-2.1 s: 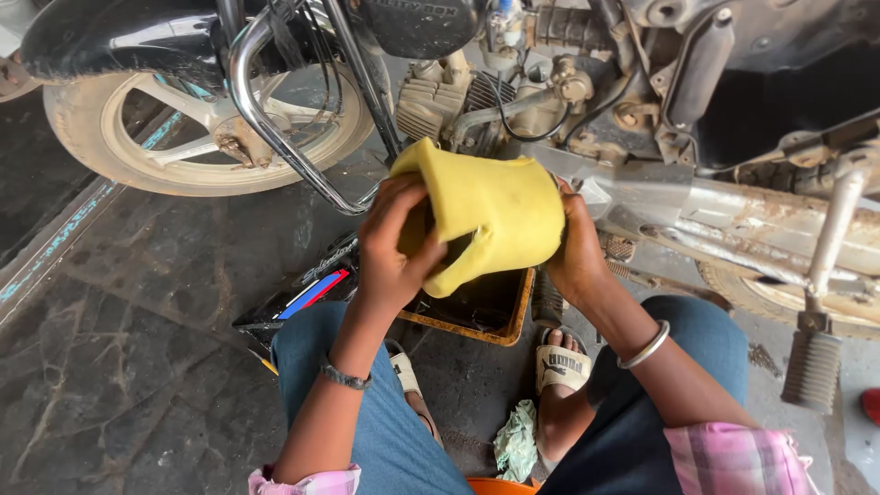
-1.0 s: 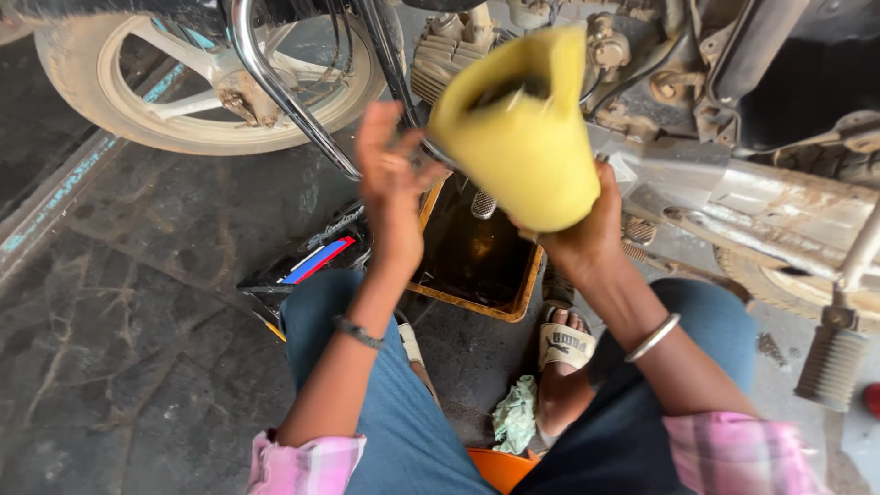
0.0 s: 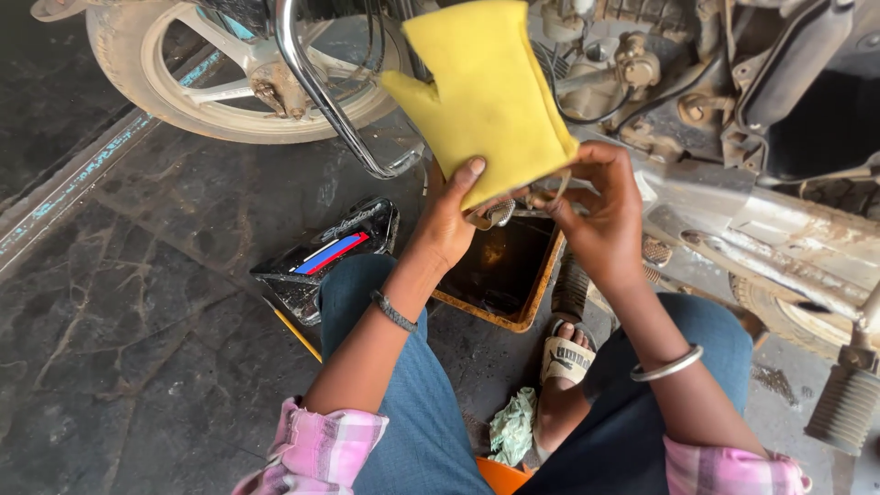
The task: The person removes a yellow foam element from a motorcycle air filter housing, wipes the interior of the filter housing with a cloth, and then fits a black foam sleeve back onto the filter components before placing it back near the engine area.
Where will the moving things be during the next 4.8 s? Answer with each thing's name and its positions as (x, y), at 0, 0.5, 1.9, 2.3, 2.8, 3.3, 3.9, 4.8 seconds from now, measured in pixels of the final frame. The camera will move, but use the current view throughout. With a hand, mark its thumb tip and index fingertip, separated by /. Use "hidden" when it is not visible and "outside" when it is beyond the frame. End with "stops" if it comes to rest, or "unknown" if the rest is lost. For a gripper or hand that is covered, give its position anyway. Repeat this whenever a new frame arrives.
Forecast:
air filter with yellow foam sleeve: (488, 107) (550, 158) (519, 126) (526, 150) (579, 171) (709, 215) (724, 252) (738, 249)
left hand: (480, 167)/(487, 135) (537, 234)/(507, 119) (501, 166)/(485, 120) (530, 207)/(486, 104) (559, 234)/(507, 108) (663, 272)/(617, 156) (700, 279)/(675, 162) (665, 284)/(655, 233)
right hand: (545, 197)/(572, 156) (581, 204)/(578, 168) (570, 183)/(574, 164) (571, 191)/(566, 156) (598, 187)/(616, 130) (755, 266)/(874, 179) (776, 298)/(831, 265) (789, 327)/(811, 308)

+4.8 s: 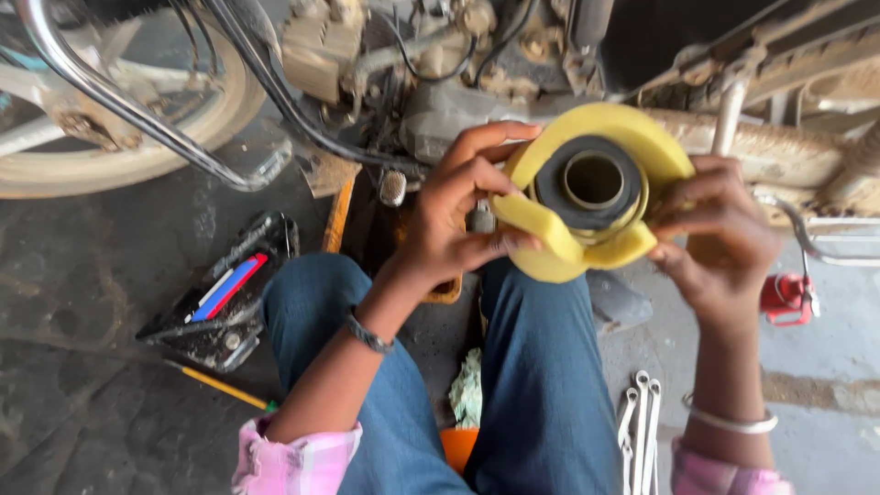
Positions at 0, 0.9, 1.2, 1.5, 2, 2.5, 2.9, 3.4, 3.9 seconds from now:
air filter with yellow foam sleeve: (584, 193) (574, 211) (570, 218) (587, 227) (579, 219) (548, 205) stops
left hand: (534, 243)/(516, 197) (552, 247)/(519, 201) (539, 253)/(509, 210) (561, 264)/(539, 228) (561, 262)/(556, 241) (538, 234)/(513, 234) (539, 248)/(537, 222) (545, 233)/(531, 226) (532, 243)/(517, 227)
right hand: (641, 248)/(653, 226) (603, 253)/(619, 137) (594, 264)/(599, 199) (615, 261)/(636, 176) (628, 251)/(626, 206) (565, 250)/(586, 187) (569, 230)/(620, 196) (585, 238)/(588, 223) (562, 222)/(601, 205)

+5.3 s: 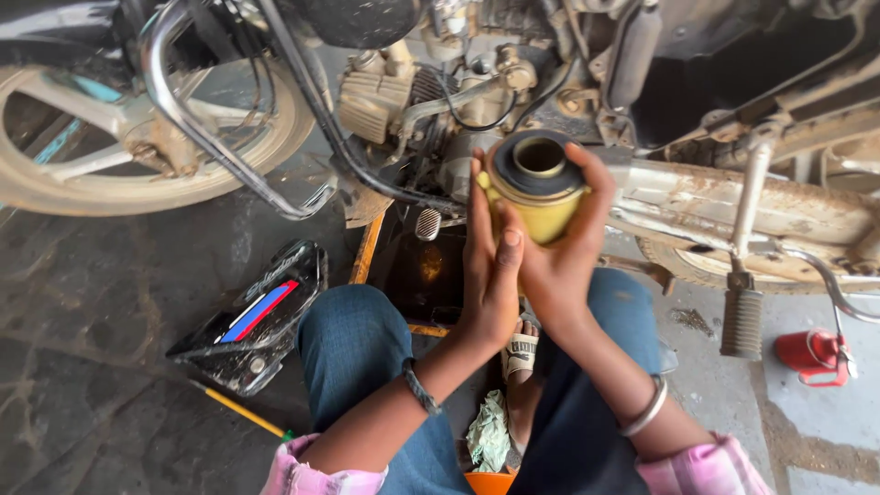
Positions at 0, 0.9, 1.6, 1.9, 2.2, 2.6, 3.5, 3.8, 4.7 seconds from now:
air filter with yellow foam sleeve: (533, 187) (441, 221) (472, 205) (486, 195) (501, 189) (500, 195) (512, 191) (513, 195) (533, 187)
left hand: (511, 230)/(470, 160) (425, 194)/(426, 174) (472, 214)/(458, 188) (436, 184)/(453, 172) (461, 248)/(442, 198) (461, 231)/(461, 228) (488, 246)/(487, 245) (504, 262)/(487, 242) (489, 247)/(490, 230)
right hand: (502, 205)/(573, 153) (461, 216)/(472, 166) (488, 188)/(503, 152) (494, 198)/(520, 153) (541, 184)/(516, 178) (548, 194)/(516, 188) (549, 199)/(543, 175) (515, 207)/(558, 149) (518, 208)/(590, 159)

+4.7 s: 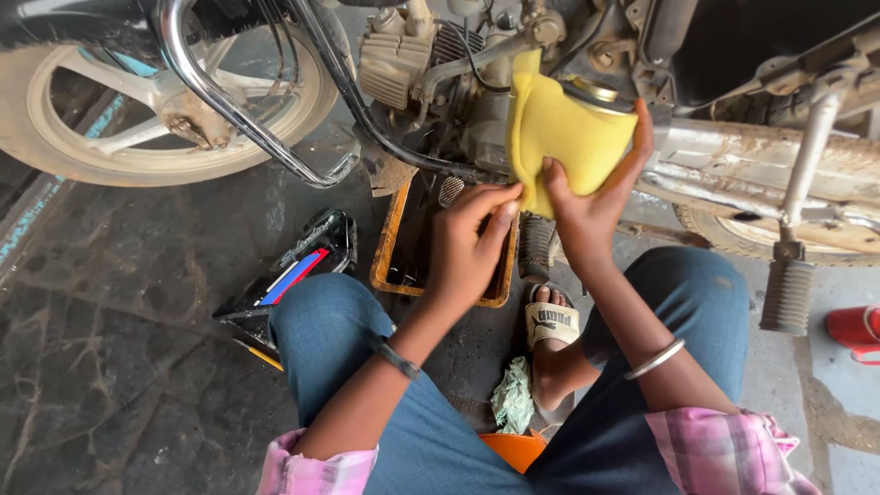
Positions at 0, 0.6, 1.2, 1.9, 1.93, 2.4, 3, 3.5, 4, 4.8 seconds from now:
air filter with yellow foam sleeve: (569, 140) (550, 177) (646, 232) (634, 210) (632, 210) (624, 229) (632, 249) (619, 255) (649, 257) (734, 241)
left hand: (517, 207)/(519, 188) (549, 254)/(544, 179) (629, 269)/(618, 190) (634, 280)/(595, 176) (635, 279)/(595, 176) (607, 245)/(588, 223) (620, 248)/(619, 225) (615, 273)/(603, 262) (631, 271)/(617, 251) (657, 301)/(652, 279)
right hand: (551, 164)/(638, 108) (546, 246)/(611, 121) (647, 277)/(664, 260) (638, 255)/(677, 244) (644, 258)/(672, 242) (656, 261)/(670, 252) (644, 299)/(696, 222) (618, 295)/(653, 290) (635, 275)/(700, 212) (677, 293)/(752, 284)

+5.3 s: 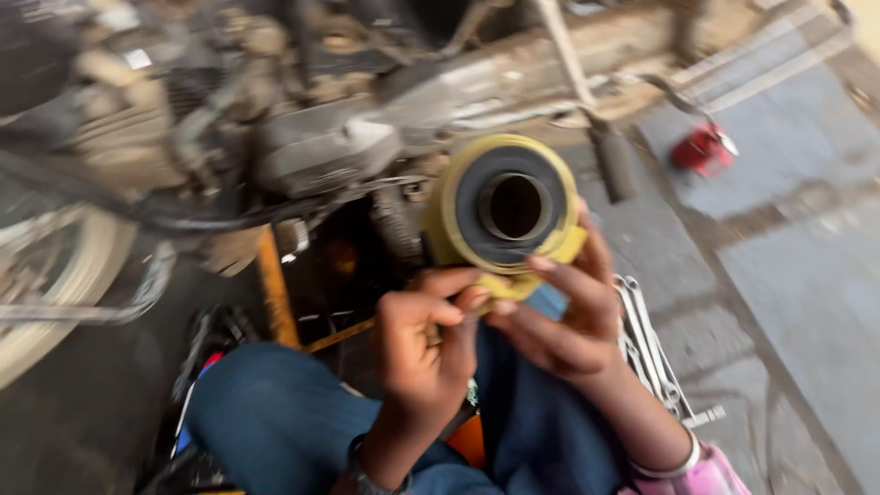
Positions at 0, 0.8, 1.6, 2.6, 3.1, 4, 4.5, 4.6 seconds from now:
air filter with yellow foam sleeve: (506, 213) (487, 209) (487, 199) (486, 270) (494, 264) (478, 285) (485, 288) (486, 289)
left hand: (473, 296)/(447, 302) (489, 316)/(487, 279) (481, 297)/(476, 265) (529, 334)/(527, 319) (506, 309)/(504, 281) (467, 329)/(462, 308) (474, 343)/(477, 323) (474, 350)/(470, 328)
right hand: (482, 311)/(501, 300) (508, 286)/(526, 259) (487, 283)/(512, 294) (566, 282)/(557, 251) (555, 303)/(565, 285) (496, 325)/(511, 313) (500, 331)/(526, 313) (502, 335)/(540, 325)

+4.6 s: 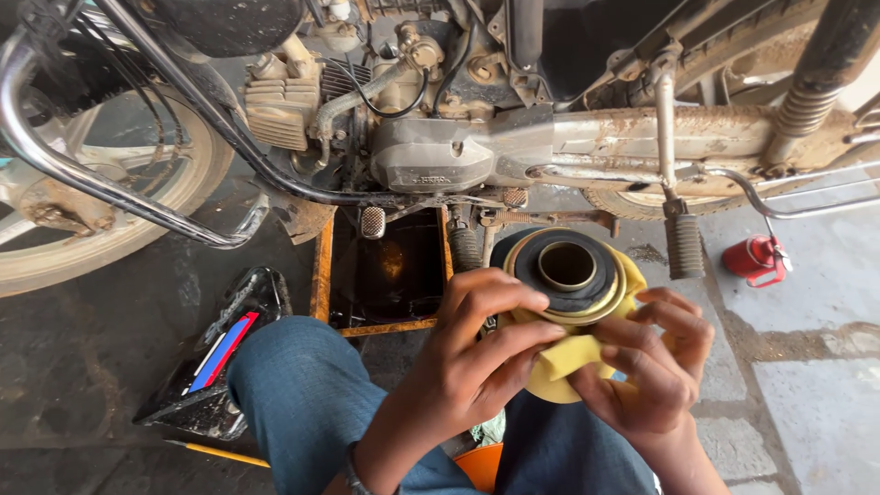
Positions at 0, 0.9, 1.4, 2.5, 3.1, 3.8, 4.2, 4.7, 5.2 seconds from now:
air filter with yellow foam sleeve: (567, 305) (547, 303) (538, 298) (543, 307) (441, 283) (364, 235) (350, 212) (345, 239) (406, 206)
left hand: (543, 354)/(553, 331) (538, 366)/(531, 342) (539, 370)/(515, 338) (535, 371)/(490, 257) (407, 289)/(379, 222) (299, 207)/(328, 185) (315, 227)/(304, 197) (293, 232)/(331, 211) (362, 214)/(359, 239)
right hand: (564, 353)/(604, 353) (543, 378)/(571, 400) (519, 391)/(541, 341) (537, 377)/(560, 344) (460, 252)/(455, 196) (345, 193)/(338, 168) (377, 206)/(376, 192) (383, 221)/(342, 209) (441, 145)/(418, 145)

